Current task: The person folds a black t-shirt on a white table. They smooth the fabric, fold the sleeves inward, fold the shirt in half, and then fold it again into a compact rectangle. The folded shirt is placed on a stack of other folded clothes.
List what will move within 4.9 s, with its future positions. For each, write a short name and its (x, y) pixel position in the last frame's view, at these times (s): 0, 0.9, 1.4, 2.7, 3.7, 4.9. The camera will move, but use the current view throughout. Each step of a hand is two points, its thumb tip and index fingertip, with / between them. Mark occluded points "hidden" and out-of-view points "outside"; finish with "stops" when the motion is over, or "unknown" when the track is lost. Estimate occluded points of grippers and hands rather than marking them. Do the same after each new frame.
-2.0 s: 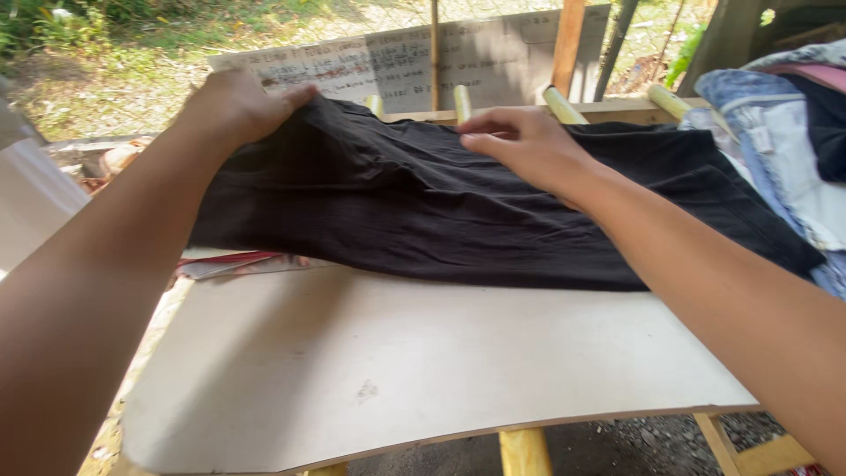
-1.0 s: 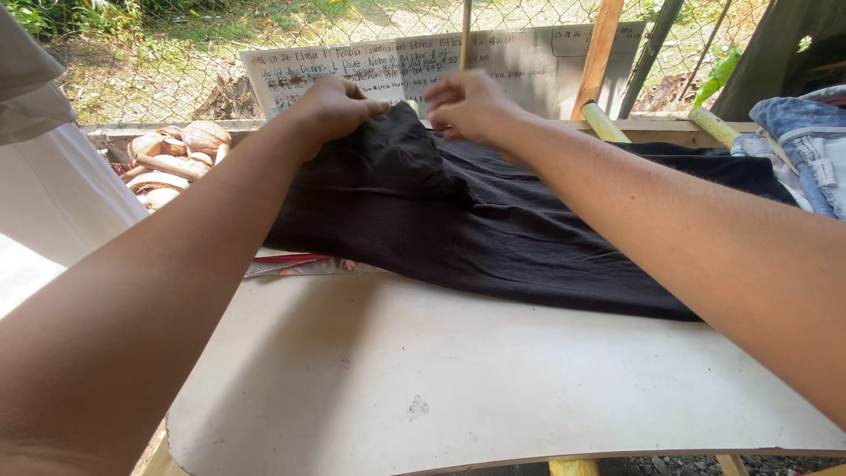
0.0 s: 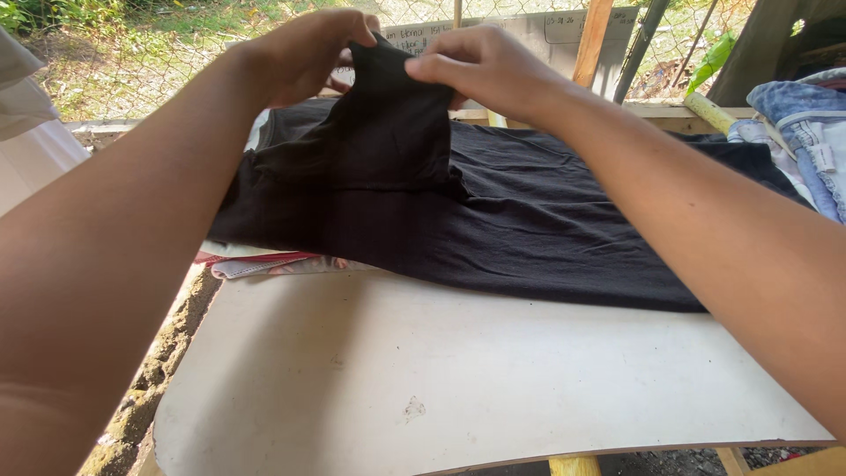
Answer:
black t-shirt: (496, 218) (508, 224) (494, 225) (547, 220) (550, 212) (490, 227)
left hand: (371, 35)/(389, 41) (377, 105)/(344, 109) (348, 102)/(338, 99) (280, 137)/(271, 129) (297, 129)/(287, 111) (383, 105)/(362, 99)
right hand: (415, 69)/(421, 83) (443, 152)/(449, 149) (447, 145)/(454, 123) (451, 208)/(440, 186) (439, 192)/(436, 176) (697, 153)/(703, 135)

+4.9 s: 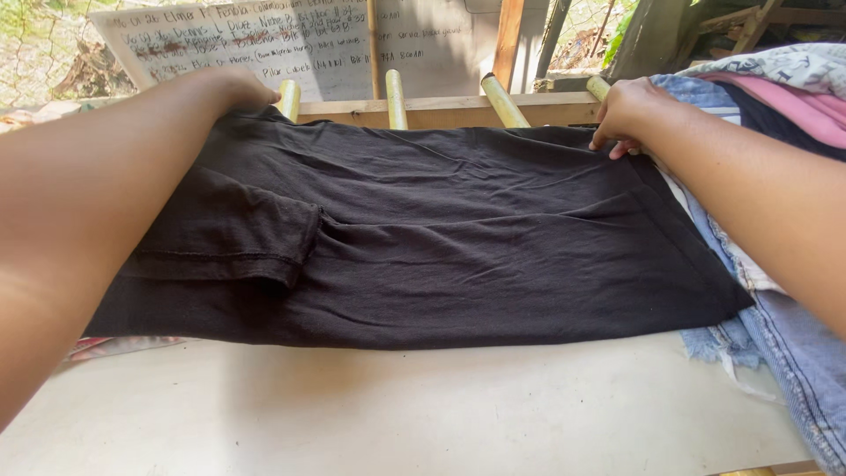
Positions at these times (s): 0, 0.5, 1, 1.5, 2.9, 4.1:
black t-shirt: (403, 231) (400, 226) (394, 225) (388, 214) (373, 262) (394, 231)
left hand: (274, 98)/(250, 91) (228, 82)/(207, 74) (240, 98)/(230, 100) (190, 6)/outside (106, 104)/(155, 110) (558, 203)/(586, 168)
right hand: (600, 148)/(606, 128) (607, 94)/(608, 94) (599, 93)/(604, 87) (622, 101)/(627, 98) (675, 171)/(677, 141) (676, 198)/(647, 152)

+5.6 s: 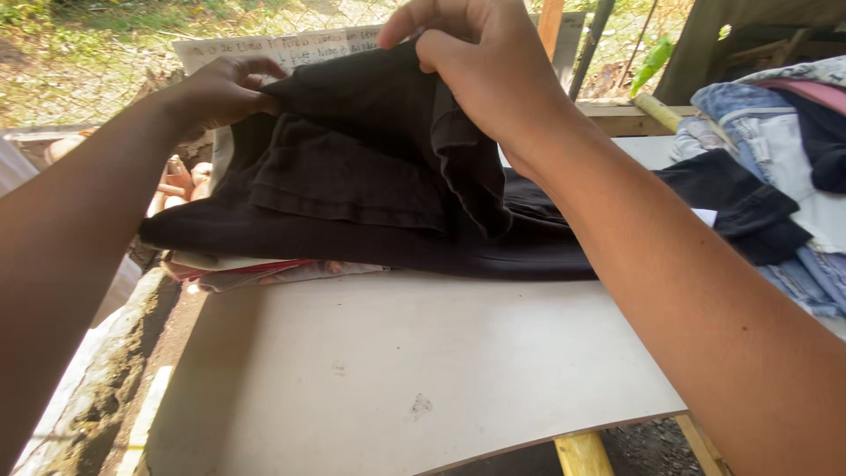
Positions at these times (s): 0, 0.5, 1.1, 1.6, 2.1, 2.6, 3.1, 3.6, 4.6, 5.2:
black t-shirt: (456, 212) (445, 224) (449, 219) (466, 220) (462, 219) (452, 211) (470, 216) (481, 207) (447, 212) (457, 230)
left hand: (288, 102)/(280, 83) (250, 108)/(262, 101) (221, 116)/(240, 98) (252, 91)/(270, 92) (246, 86)/(248, 87) (213, 91)/(213, 92) (234, 105)/(245, 106) (229, 95)/(240, 93) (219, 113)/(237, 108) (293, 217)/(339, 225)
right hand: (429, 55)/(393, 51) (416, 141)/(399, 171) (463, 159)/(447, 162) (566, 183)/(560, 170) (564, 184)/(559, 173) (571, 180)/(576, 173) (300, 264)/(318, 190) (306, 195)/(325, 191) (295, 298)/(297, 277) (465, 239)/(421, 205)

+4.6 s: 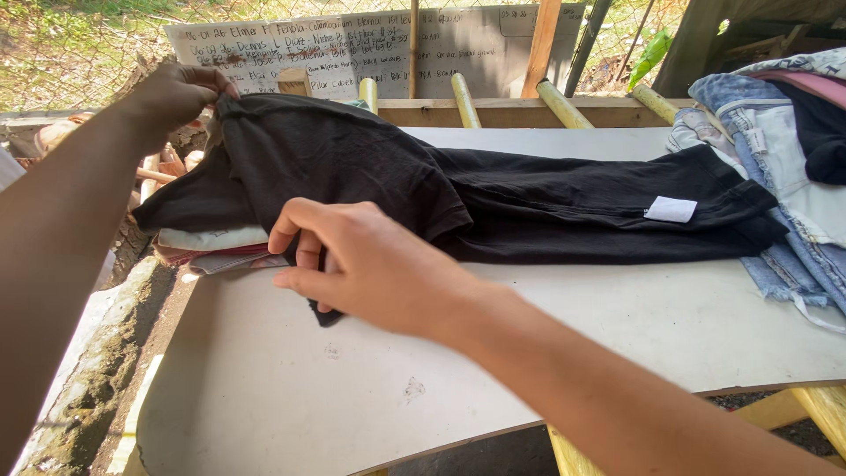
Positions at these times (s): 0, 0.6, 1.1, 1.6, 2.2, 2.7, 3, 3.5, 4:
black t-shirt: (443, 201) (450, 216) (450, 205) (464, 208) (429, 208) (436, 210) (438, 209) (432, 205) (420, 203)
left hand: (214, 99)/(232, 94) (285, 201)/(332, 209) (290, 171)/(296, 166) (299, 121)/(269, 84) (411, 148)/(402, 139) (435, 148)/(409, 140) (442, 158)/(426, 145) (428, 142)/(423, 142) (647, 215)/(645, 213)
right hand: (287, 279)/(289, 259) (458, 225)/(414, 189) (422, 110)/(415, 133) (445, 149)/(462, 100) (675, 179)/(708, 156) (670, 203)/(711, 202) (672, 176)/(695, 157) (680, 142)/(686, 136) (721, 184)/(728, 189)

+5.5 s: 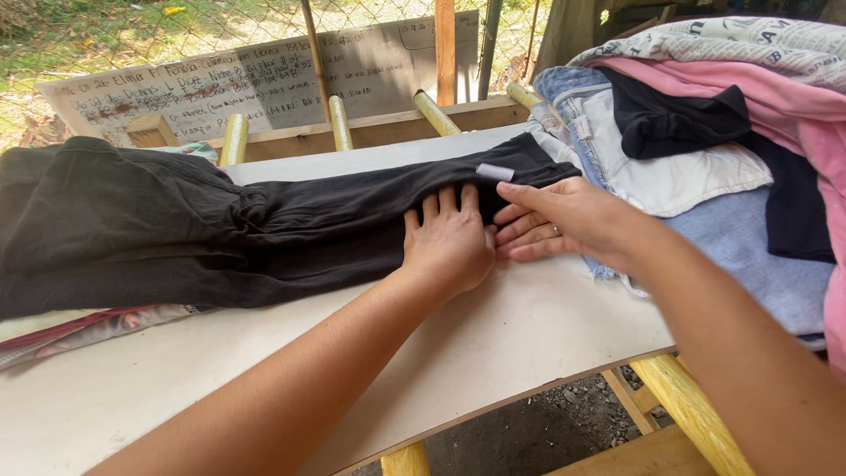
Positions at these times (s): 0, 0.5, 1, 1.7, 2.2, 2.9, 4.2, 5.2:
black t-shirt: (304, 238) (295, 239) (289, 222) (275, 231) (275, 231) (280, 239) (289, 239) (338, 209)
left hand: (495, 230)/(466, 186) (475, 223)/(437, 205) (380, 219)/(353, 206) (379, 212)/(340, 190) (376, 209)/(336, 181) (417, 195)/(392, 155) (416, 228)/(389, 194) (380, 249)/(349, 228)
right hand: (507, 190)/(504, 224) (543, 128)/(510, 145) (506, 136)/(516, 145) (530, 161)/(518, 134) (469, 173)/(475, 141) (477, 171)/(480, 149) (533, 155)/(536, 141) (642, 131)/(624, 100)

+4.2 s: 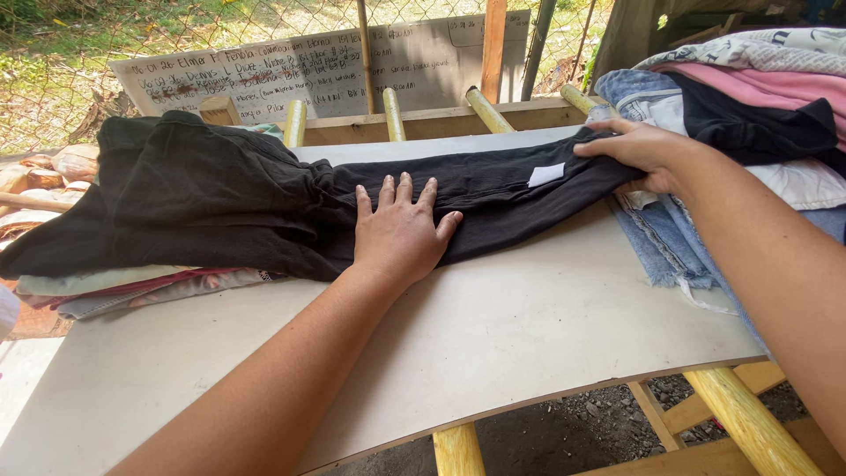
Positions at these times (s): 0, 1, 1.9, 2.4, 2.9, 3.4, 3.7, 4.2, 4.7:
black t-shirt: (330, 218) (386, 191) (485, 229) (451, 248) (424, 230) (429, 240) (524, 244) (507, 240) (490, 233)
left hand: (457, 215)/(430, 180) (421, 234)/(389, 211) (460, 296)/(422, 277) (502, 43)/(512, 105) (424, 182)/(430, 177) (454, 228)/(422, 148) (530, 246)/(498, 188) (500, 246)/(486, 180) (526, 274)/(496, 295)
right hand: (578, 149)/(580, 135) (703, 129)/(685, 96) (774, 150)/(753, 106) (617, 103)/(604, 54) (515, 204)/(515, 164) (561, 192)/(586, 170) (651, 189)/(659, 154) (614, 227)/(618, 179) (582, 228)/(580, 188)

